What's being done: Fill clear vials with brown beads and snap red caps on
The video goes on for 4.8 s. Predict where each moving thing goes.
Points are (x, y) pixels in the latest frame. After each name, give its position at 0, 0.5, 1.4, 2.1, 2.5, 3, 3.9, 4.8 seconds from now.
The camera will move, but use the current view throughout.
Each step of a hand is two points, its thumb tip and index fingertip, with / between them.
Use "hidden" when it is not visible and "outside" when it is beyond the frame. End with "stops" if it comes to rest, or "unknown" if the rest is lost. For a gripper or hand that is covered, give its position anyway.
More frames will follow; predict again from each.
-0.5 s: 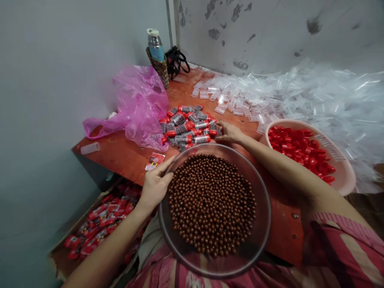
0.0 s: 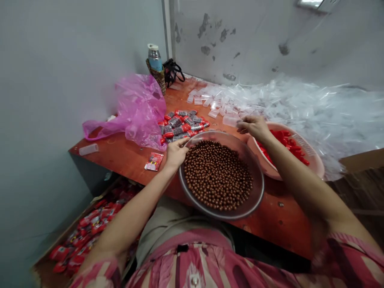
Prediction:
clear plastic vial: hidden (233, 149) (218, 158) (224, 161) (222, 164) (219, 158) (218, 164) (218, 161)
clear plastic vial: hidden (213, 150) hidden hidden hidden hidden (221, 157) (227, 157)
left hand: (187, 148)/(190, 137) (216, 150)/(218, 148) (207, 148)/(210, 145) (226, 170)/(227, 161) (228, 171)/(227, 160) (220, 164)/(223, 156) (221, 172)/(227, 163) (225, 164)/(224, 156)
right hand: (237, 125)/(236, 126) (233, 150)/(235, 148) (223, 174)/(223, 178) (225, 171)/(225, 157) (232, 163)/(222, 156) (234, 172)/(232, 172) (229, 158)/(220, 154) (280, 145)/(276, 145)

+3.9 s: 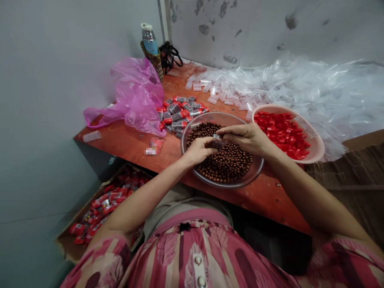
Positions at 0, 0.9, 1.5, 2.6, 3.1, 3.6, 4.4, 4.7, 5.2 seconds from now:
red plastic flip cap: hidden hidden hidden (226, 134) (223, 140) (222, 140) (224, 137) (226, 144) (222, 142)
left hand: (218, 152)/(224, 144) (222, 144)/(221, 138) (222, 142)/(220, 138) (218, 145)/(224, 138) (217, 145)/(222, 139) (216, 146)/(221, 140) (218, 142)/(220, 135) (217, 147)/(222, 141) (215, 144)/(221, 140)
right hand: (225, 137)/(217, 134) (280, 128)/(276, 128) (272, 127)/(273, 124) (227, 138)/(230, 130) (226, 143)/(223, 137) (226, 144)/(218, 137) (241, 138)/(236, 132) (228, 138)/(217, 138) (221, 132)/(216, 137)

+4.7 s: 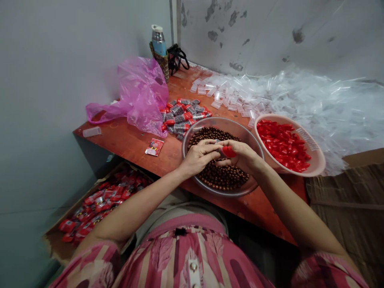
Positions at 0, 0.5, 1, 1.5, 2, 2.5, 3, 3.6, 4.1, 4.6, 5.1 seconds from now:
clear plastic vial: (219, 152) (217, 150) (217, 149) (216, 144) hidden hidden hidden hidden hidden hidden hidden
red plastic flip cap: (228, 151) (224, 148) (224, 146) (223, 141) hidden hidden hidden hidden hidden hidden hidden
left hand: (219, 154)/(224, 148) (217, 150)/(223, 146) (218, 148)/(223, 145) (219, 145)/(222, 140) (203, 117)/(204, 107) (203, 137)/(207, 131) (210, 146)/(212, 132) (218, 153)/(224, 146) (220, 151)/(223, 147) (218, 148)/(219, 143) (221, 151)/(223, 145)
right hand: (231, 146)/(219, 144) (224, 139)/(218, 144) (225, 141)/(215, 141) (231, 130)/(212, 137) (223, 144)/(214, 142) (218, 147)/(217, 149) (216, 153)/(216, 146) (227, 149)/(219, 145) (257, 142)/(253, 137) unknown

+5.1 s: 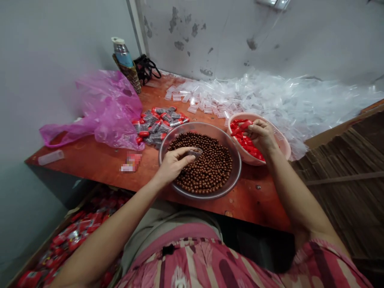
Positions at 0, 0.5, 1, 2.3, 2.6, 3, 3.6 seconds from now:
clear plastic vial: (194, 153) (188, 150) (192, 153) (193, 162) (191, 160) (188, 153) (190, 158)
red plastic flip cap: (245, 126) (204, 166) (203, 150) (199, 161) (196, 159) (195, 147) (197, 156)
left hand: (196, 156)/(198, 150) (190, 154)/(191, 145) (193, 155)/(196, 148) (194, 164)/(201, 159) (193, 162)/(199, 160) (189, 155)/(193, 145) (192, 159)/(198, 151)
right hand: (246, 127)/(252, 128) (205, 157)/(201, 157) (201, 155)/(198, 152) (202, 165)/(196, 160) (199, 161)/(190, 155) (210, 152)/(206, 142) (196, 153)/(192, 153)

